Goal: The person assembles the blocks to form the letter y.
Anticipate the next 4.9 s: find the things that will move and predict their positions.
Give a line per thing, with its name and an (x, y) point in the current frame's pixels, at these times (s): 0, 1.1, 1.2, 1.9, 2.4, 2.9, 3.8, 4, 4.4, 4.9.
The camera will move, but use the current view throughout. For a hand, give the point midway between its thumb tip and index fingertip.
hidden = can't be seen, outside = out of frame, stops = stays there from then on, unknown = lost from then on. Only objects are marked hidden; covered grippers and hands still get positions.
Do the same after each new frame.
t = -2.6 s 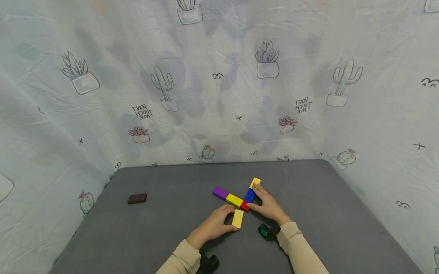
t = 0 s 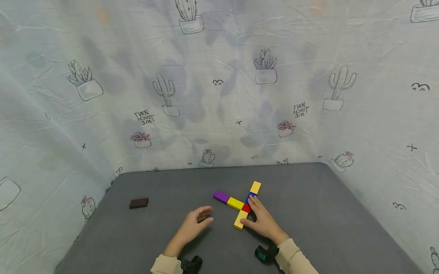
dark brown rectangular block: (139, 203) (139, 203) (139, 203) (139, 203) (140, 202) (140, 202) (140, 205) (143, 206) (146, 207) (170, 208)
left hand: (209, 214) (129, 207) (126, 208) (130, 208) (133, 205) (132, 206) (133, 207) (135, 208) (138, 208) (165, 208)

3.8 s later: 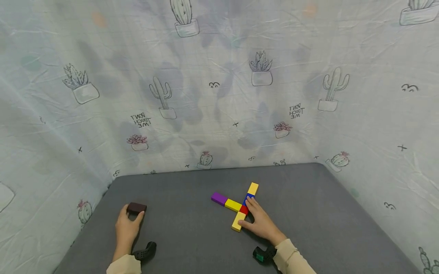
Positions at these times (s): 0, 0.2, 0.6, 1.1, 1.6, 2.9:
dark brown rectangular block: (137, 208) (140, 209) (143, 209) (167, 210) (194, 217) (231, 240)
left hand: (130, 210) (132, 211) (135, 211) (162, 211) (191, 217) (229, 239)

